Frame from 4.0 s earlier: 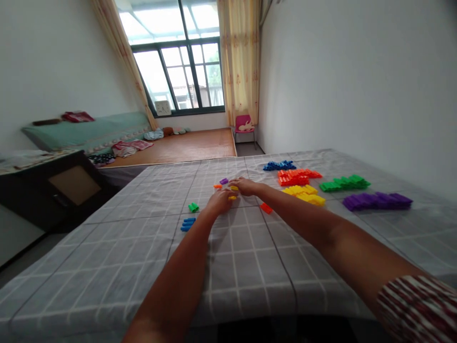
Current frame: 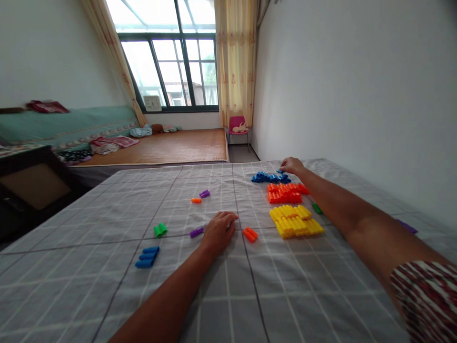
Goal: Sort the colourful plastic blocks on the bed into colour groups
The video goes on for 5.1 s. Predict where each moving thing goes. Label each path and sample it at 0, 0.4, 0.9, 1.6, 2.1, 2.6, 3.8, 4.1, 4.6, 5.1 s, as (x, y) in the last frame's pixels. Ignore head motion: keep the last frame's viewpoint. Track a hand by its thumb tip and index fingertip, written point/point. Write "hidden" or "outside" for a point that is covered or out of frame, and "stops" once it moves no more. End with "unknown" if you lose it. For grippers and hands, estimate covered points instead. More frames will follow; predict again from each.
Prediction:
purple plastic block: (196, 232) (196, 232) (196, 232) (196, 232) (196, 232) (201, 223) (415, 198) (429, 208) (428, 210) (409, 214)
purple plastic block: (205, 193) (205, 193) (205, 193) (205, 193) (205, 193) (205, 193) (215, 185) (284, 175) hidden hidden
left hand: (233, 223)/(239, 220) (233, 223)/(239, 220) (233, 224)/(240, 222) (232, 227)/(241, 225) (157, 232)/(163, 227) (161, 231)/(171, 224) (219, 185)/(217, 179) (292, 181)/(289, 170) (384, 223)/(404, 229) (383, 219)/(395, 223)
right hand: (282, 171)/(282, 169) (281, 176)/(284, 176) (280, 172)/(283, 176) (255, 191)/(253, 191) (223, 227)/(214, 224) (202, 230)/(198, 229) (402, 204)/(400, 195) (425, 213)/(421, 203) (425, 216)/(419, 205) (411, 219)/(405, 209)

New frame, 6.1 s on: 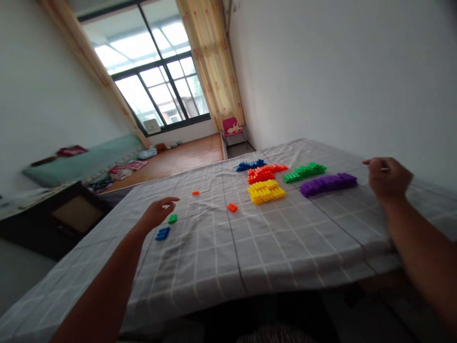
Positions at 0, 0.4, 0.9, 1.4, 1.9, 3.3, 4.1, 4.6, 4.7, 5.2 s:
blue three-prong block: (163, 233) (168, 233) (184, 224) (195, 212) (255, 160) hidden hidden hidden hidden hidden
green plastic block: (172, 218) (172, 218) (177, 215) (176, 215) (177, 214) (177, 213) (247, 189) (265, 179) (273, 173) (291, 170)
orange two-prong block: (232, 207) (232, 207) (232, 207) (232, 207) (232, 207) (239, 187) (252, 173) hidden hidden hidden
left hand: (178, 206)/(180, 202) (167, 243)/(172, 228) (178, 219)/(181, 213) (178, 218)/(180, 212) (180, 215)/(181, 211) (179, 216)/(182, 211) (248, 196)/(250, 185) (267, 183)/(268, 175) (275, 179)/(276, 171) (295, 176)/(291, 169)
right hand: (375, 160)/(363, 161) (266, 185)/(263, 185) (190, 224)/(187, 219) (197, 215)/(190, 210) (254, 161)/(254, 157) (241, 192)/(237, 186) (252, 179)/(249, 171) (303, 122)/(297, 116) (329, 119)/(322, 112) (328, 148)/(320, 142)

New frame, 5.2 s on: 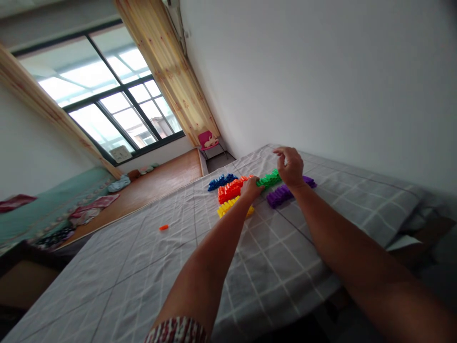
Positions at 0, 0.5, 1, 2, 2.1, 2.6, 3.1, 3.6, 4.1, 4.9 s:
small orange block: (164, 227) (164, 227) (168, 227) (224, 189) (224, 190) hidden hidden hidden hidden hidden
bunch of yellow blocks: (234, 208) (234, 208) (234, 208) (234, 208) (234, 208) (234, 208) (242, 211) (225, 216) (171, 250) (158, 260)
bunch of purple blocks: (286, 193) (286, 193) (286, 193) (286, 193) (286, 193) (286, 193) (291, 192) (256, 209) (211, 232) (212, 243)
left hand: (264, 188)/(260, 180) (182, 197)/(183, 193) (170, 231)/(173, 224) (186, 227)/(191, 222) (185, 227)/(190, 222) (182, 228)/(186, 225) (238, 215)/(241, 204) (236, 224)/(237, 215) (173, 248)/(175, 234) (127, 248)/(139, 246)
right hand: (283, 157)/(274, 152) (279, 163)/(270, 159) (194, 234)/(183, 242) (223, 192)/(225, 190) (221, 192)/(225, 190) (280, 165)/(284, 168) (306, 195)/(296, 178) (267, 208)/(263, 198) (198, 228)/(200, 219) (224, 243)/(218, 223)

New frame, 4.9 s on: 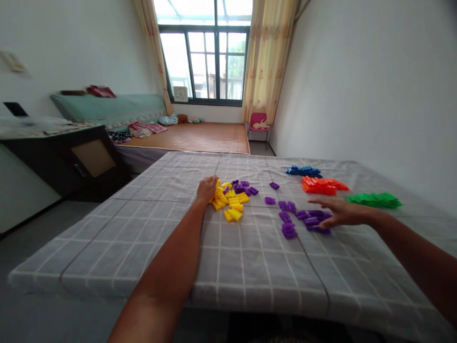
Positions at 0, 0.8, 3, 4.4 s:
bunch of yellow blocks: (228, 200) (227, 205) (238, 207) (238, 207)
bunch of purple blocks: (300, 217) (234, 187) (223, 180) (223, 180)
bunch of orange blocks: (323, 186) (323, 186) (257, 184) (232, 182)
bunch of green blocks: (374, 200) (374, 200) (269, 191) (288, 203)
left hand: (216, 177)/(219, 180) (223, 177)/(228, 175) (258, 191)/(261, 183) (268, 179)/(266, 177)
right hand: (320, 225)/(305, 203) (228, 188)/(224, 169) (266, 193)/(258, 177) unknown

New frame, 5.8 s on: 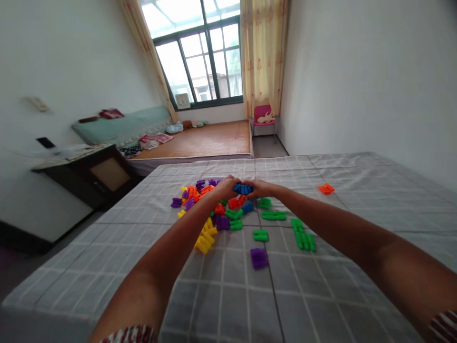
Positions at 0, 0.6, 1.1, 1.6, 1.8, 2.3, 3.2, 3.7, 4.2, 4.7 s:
bunch of green blocks: (268, 220) (268, 220) (269, 217) (250, 218) (233, 224) (250, 248) stops
bunch of blue blocks: (243, 189) (211, 200) (211, 200) (211, 200) (211, 200) (211, 200) hidden hidden hidden hidden
left hand: (236, 194)/(242, 186) (204, 196)/(206, 187) (316, 260)/(322, 249) (253, 240)/(257, 229) (251, 260)/(254, 243) (167, 200)/(166, 195) (223, 191)/(226, 189) (248, 200)/(252, 195) (194, 217)/(197, 212) (243, 194)/(245, 190)
right hand: (247, 199)/(239, 187) (260, 176)/(256, 169) (326, 197)/(310, 193) (271, 212)/(263, 193) (258, 216)/(248, 200) (212, 193)/(211, 182) (258, 181)/(254, 183) (268, 178)/(263, 181) (275, 181)/(270, 185) (270, 183)/(266, 187)

